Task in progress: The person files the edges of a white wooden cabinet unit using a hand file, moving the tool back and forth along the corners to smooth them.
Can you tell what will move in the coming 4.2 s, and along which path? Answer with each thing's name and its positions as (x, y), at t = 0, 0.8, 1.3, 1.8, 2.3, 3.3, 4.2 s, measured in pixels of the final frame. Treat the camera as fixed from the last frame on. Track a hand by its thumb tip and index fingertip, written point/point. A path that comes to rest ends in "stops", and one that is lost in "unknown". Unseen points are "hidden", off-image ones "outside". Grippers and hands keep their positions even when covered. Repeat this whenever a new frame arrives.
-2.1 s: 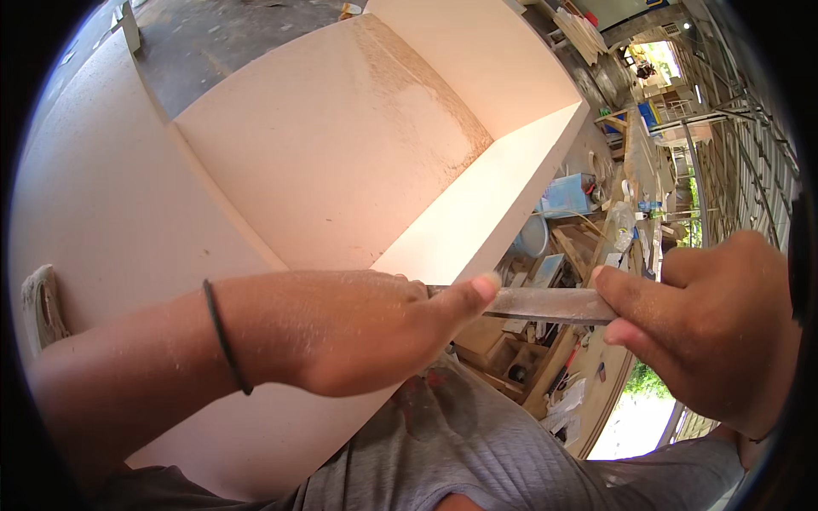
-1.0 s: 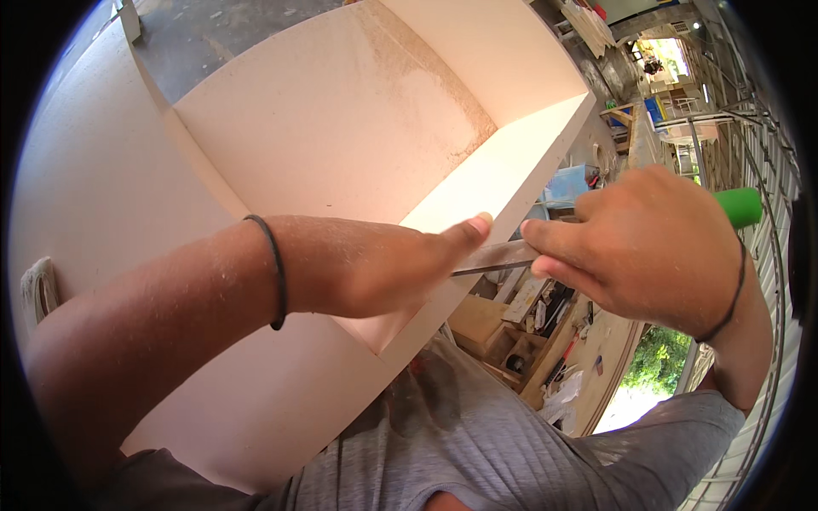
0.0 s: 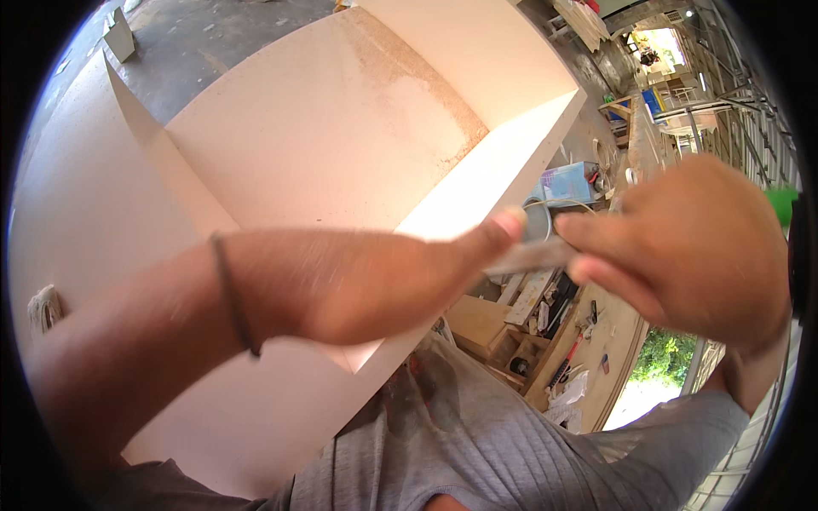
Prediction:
metal hand file with green handle: (560, 252) (550, 207) (571, 206) (578, 181) (563, 163) (586, 143) (580, 135)
left hand: (518, 221)/(468, 253) (503, 199)/(457, 240) (498, 195)/(440, 233) (522, 176)/(473, 210) (520, 155)/(483, 204) (533, 129)/(507, 176) (538, 128)/(515, 159)
right hand: (582, 279)/(592, 241) (578, 214)/(584, 199) (595, 214)/(612, 208) (599, 183)/(606, 171) (593, 174)/(602, 166) (609, 144)/(611, 143) (602, 141)/(605, 141)

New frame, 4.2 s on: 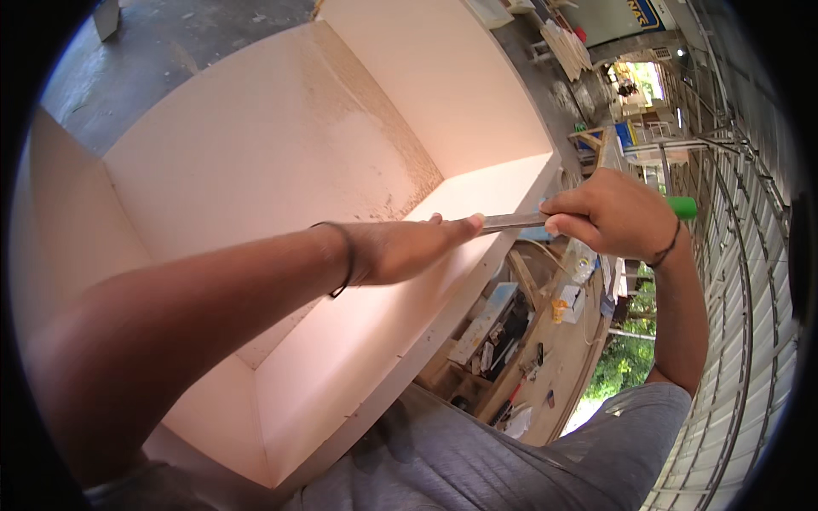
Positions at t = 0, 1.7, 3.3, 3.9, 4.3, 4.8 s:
metal hand file with green handle: (537, 220) (204, 507) outside outside outside outside

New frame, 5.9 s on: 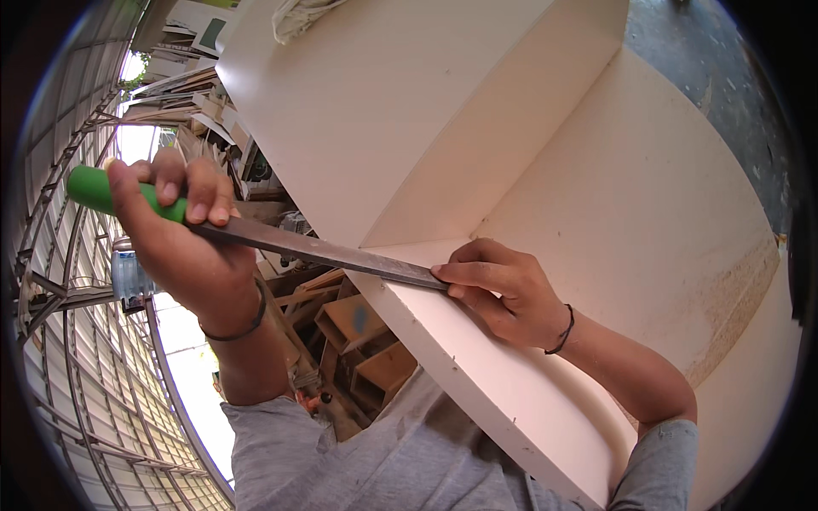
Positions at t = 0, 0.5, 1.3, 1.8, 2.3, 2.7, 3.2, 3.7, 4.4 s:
metal hand file with green handle: (262, 235) (241, 268) (217, 232) (221, 239) (251, 206) (280, 195) (217, 237) (302, 220) hidden
left hand: (105, 183)/(143, 185) (64, 237)/(98, 227) (36, 202)/(74, 188) (65, 242)/(86, 230) (56, 209)/(101, 205) (47, 180)/(100, 171) (50, 233)/(72, 212) (41, 257)/(117, 103) (459, 371)/(477, 364)
right hand: (452, 299)/(434, 281) (443, 282)/(415, 271) (432, 262)/(413, 247) (440, 256)/(406, 246) (448, 238)/(416, 233) (448, 241)/(419, 230) (435, 256)/(404, 243) (426, 273)/(393, 176) unknown

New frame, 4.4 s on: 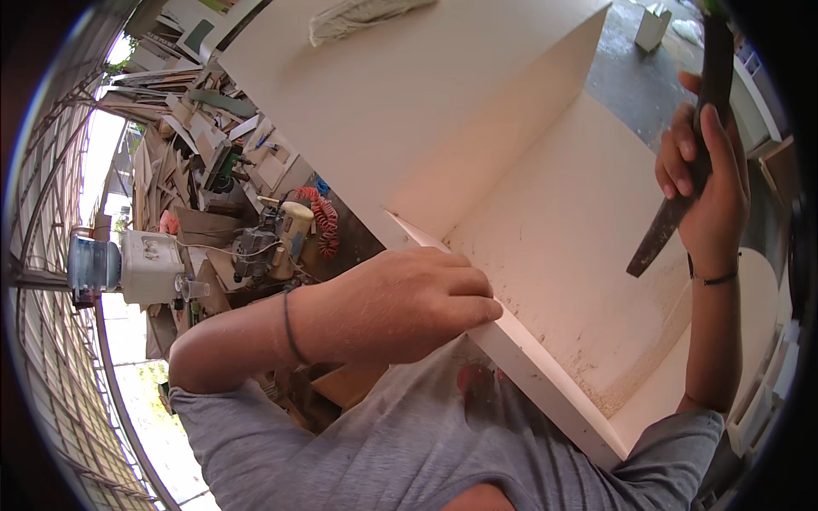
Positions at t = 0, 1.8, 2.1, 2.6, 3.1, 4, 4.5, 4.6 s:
metal hand file with green handle: (713, 102) hidden outside outside outside hidden (652, 2) outside
left hand: (466, 320)/(483, 310) (427, 237)/(433, 207) (425, 222)/(423, 199) (545, 339)/(536, 291) (560, 334)/(540, 313) (627, 418)/(637, 370) (445, 176)/(443, 136) (435, 182)/(438, 136)

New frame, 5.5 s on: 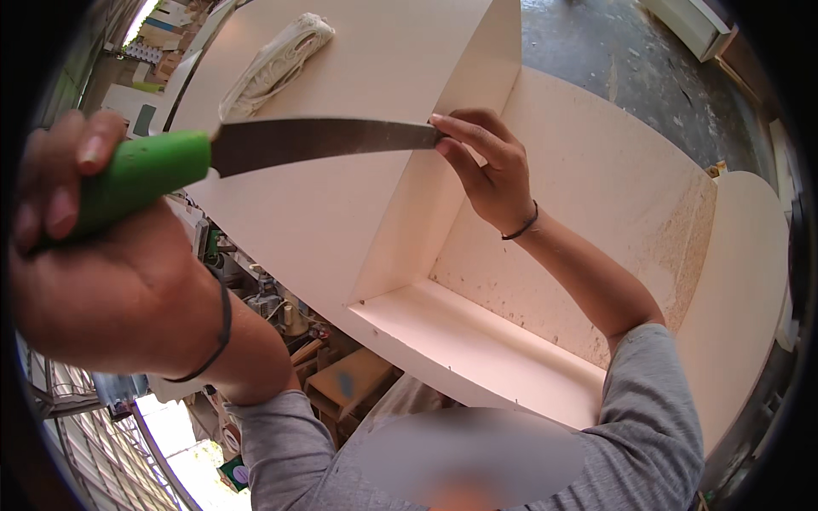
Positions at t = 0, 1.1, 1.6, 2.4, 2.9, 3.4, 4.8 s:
metal hand file with green handle: (288, 141) (318, 109) (335, 165) (310, 187) (365, 213) (309, 244) (316, 272)
right hand: (442, 147)/(432, 118) (437, 152)/(437, 119) (449, 157)/(447, 134) (440, 156)/(436, 132) (449, 179)/(444, 159) (438, 190)/(432, 170) (433, 215)/(428, 196)

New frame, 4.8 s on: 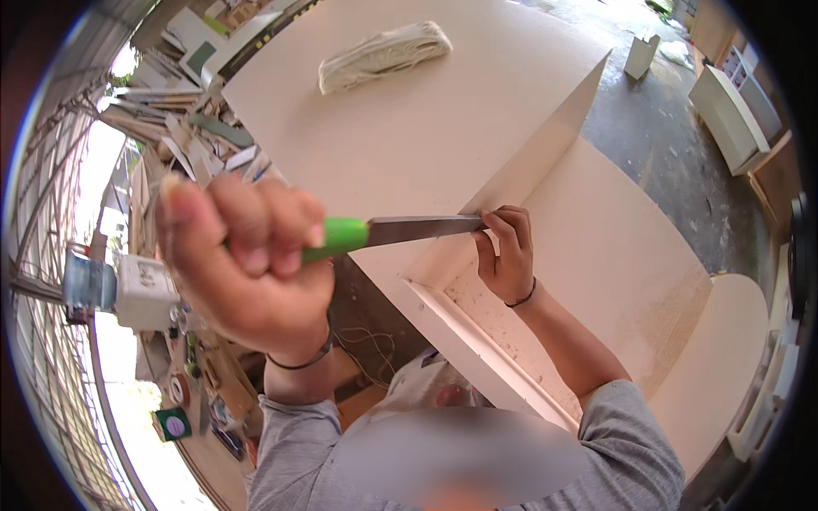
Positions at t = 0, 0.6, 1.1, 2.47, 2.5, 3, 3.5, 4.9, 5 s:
metal hand file with green handle: (394, 230) (344, 240) (358, 261) (339, 277) (340, 275) (457, 229) (592, 172) (583, 164) (585, 165)
left hand: (175, 187)/(217, 250) (71, 237)/(127, 307) (144, 260)/(188, 300) (87, 268)/(136, 330) (89, 259)/(137, 323) outside/(438, 31) (403, 273)/(376, 205) (392, 267)/(396, 270) (388, 253)/(394, 256)
right hand: (476, 229)/(482, 210) (451, 237)/(457, 217) (453, 249)/(456, 230) (434, 265)/(439, 247) (433, 267)/(439, 249) (461, 252)/(454, 239) (542, 210)/(542, 193) (565, 211)/(540, 194) (567, 208)/(542, 193)

